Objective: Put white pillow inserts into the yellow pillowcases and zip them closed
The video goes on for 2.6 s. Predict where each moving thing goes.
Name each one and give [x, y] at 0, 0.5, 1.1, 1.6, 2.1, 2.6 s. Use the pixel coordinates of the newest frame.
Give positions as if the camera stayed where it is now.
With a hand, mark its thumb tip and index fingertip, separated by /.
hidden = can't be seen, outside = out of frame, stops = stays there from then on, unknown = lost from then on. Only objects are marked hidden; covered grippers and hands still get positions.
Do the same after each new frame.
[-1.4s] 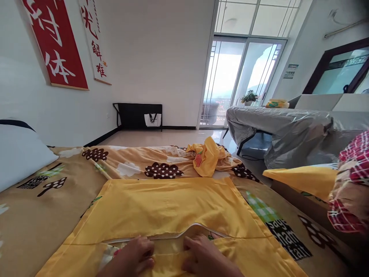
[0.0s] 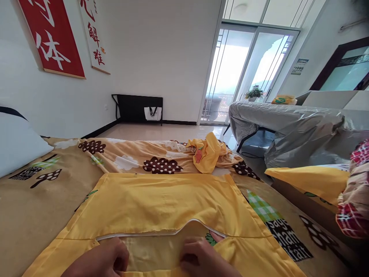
yellow zippered pillowcase: [166, 231] [166, 229] [175, 228] [182, 222] [172, 223] [168, 217]
left hand: outside/[116, 276] [144, 244]/[151, 225] [171, 242]/[180, 225] [161, 219]/[166, 204] [138, 226]/[142, 213] [164, 204]/[164, 193]
right hand: [186, 264]/[187, 269] [193, 231]/[184, 220] [210, 234]/[198, 209] [208, 218]/[205, 205] [198, 220]/[191, 204] [174, 207]/[173, 195]

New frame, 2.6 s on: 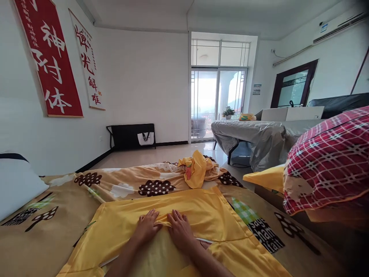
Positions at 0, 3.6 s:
yellow zippered pillowcase: [164, 237] [163, 256]
left hand: [160, 224]/[160, 213] outside
right hand: [170, 225]/[168, 214] outside

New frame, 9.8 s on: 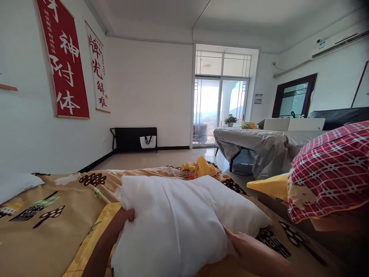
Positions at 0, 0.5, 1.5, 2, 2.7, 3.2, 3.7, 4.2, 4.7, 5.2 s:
white pillow insert: [184, 218] [181, 216] [193, 217] [194, 216] [198, 214] [194, 214] [202, 214] [204, 212] [197, 217] [191, 221]
left hand: [133, 217]/[129, 215] [132, 212]/[132, 210] [127, 213]/[129, 208] [127, 208]/[129, 203] [144, 214]/[145, 199] [130, 214]/[136, 204] [160, 220]/[168, 222] [169, 228]/[179, 232] [164, 221]/[157, 215] [133, 210]/[134, 211]

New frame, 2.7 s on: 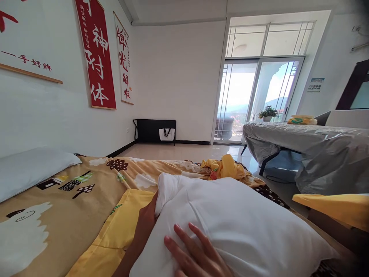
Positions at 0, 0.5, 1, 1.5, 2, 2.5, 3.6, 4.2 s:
white pillow insert: [231, 229] [224, 227] [239, 231] [242, 230] [228, 231] [218, 233] [208, 218] [210, 229]
left hand: [161, 211]/[164, 194] [148, 208]/[154, 198] [181, 225]/[189, 229] [193, 239]/[205, 247] [185, 226]/[177, 216] [150, 203]/[151, 203] [163, 200]/[167, 205] [168, 214]/[167, 220]
right hand: [181, 262]/[172, 257] [181, 255]/[185, 261] [230, 224]/[218, 218] [214, 241]/[199, 224] [203, 233]/[190, 216] [223, 229]/[209, 224] [165, 195]/[168, 201] [169, 203]/[174, 213]

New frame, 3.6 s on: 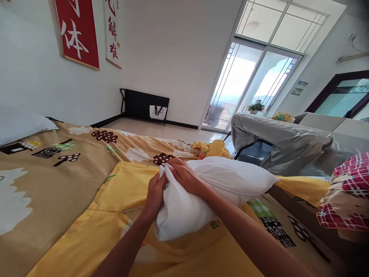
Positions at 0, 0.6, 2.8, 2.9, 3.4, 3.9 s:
yellow zippered pillowcase: [164, 249] [164, 249] [164, 249] [164, 249] [166, 224] [135, 229]
white pillow insert: [210, 189] [212, 197] [291, 212] [297, 208] [241, 203] [242, 217]
left hand: [169, 172]/[170, 177] [173, 184]/[172, 190] [150, 190]/[148, 199] [154, 200]/[151, 207] [150, 206]/[154, 201] [150, 196]/[150, 199]
right hand: [169, 168]/[170, 174] [172, 175]/[175, 184] [246, 125]/[243, 139] [263, 117]/[264, 135] [200, 146]/[202, 154] [167, 185]/[170, 188]

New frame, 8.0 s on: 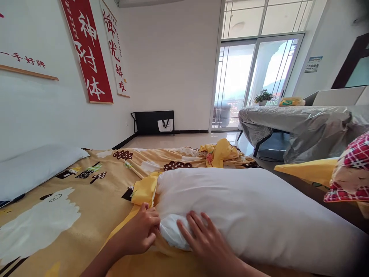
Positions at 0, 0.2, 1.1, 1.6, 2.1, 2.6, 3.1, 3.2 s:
yellow zippered pillowcase: [153, 250] [142, 216] [141, 225] [151, 232] [165, 218] [176, 206] [171, 208] [170, 208]
white pillow insert: [251, 215] [251, 216] [254, 215] [248, 214] [237, 213] [244, 204] [228, 194] [227, 194]
left hand: [150, 237]/[154, 238] [159, 254]/[161, 252] [188, 239]/[189, 240] [191, 230]/[195, 231] unknown
right hand: [187, 237]/[179, 221] [180, 235]/[175, 230] [203, 220]/[197, 216] [198, 241]/[199, 242] [200, 243]/[203, 250] [195, 190]/[191, 190] [177, 195]/[172, 194] [178, 195]/[173, 193]

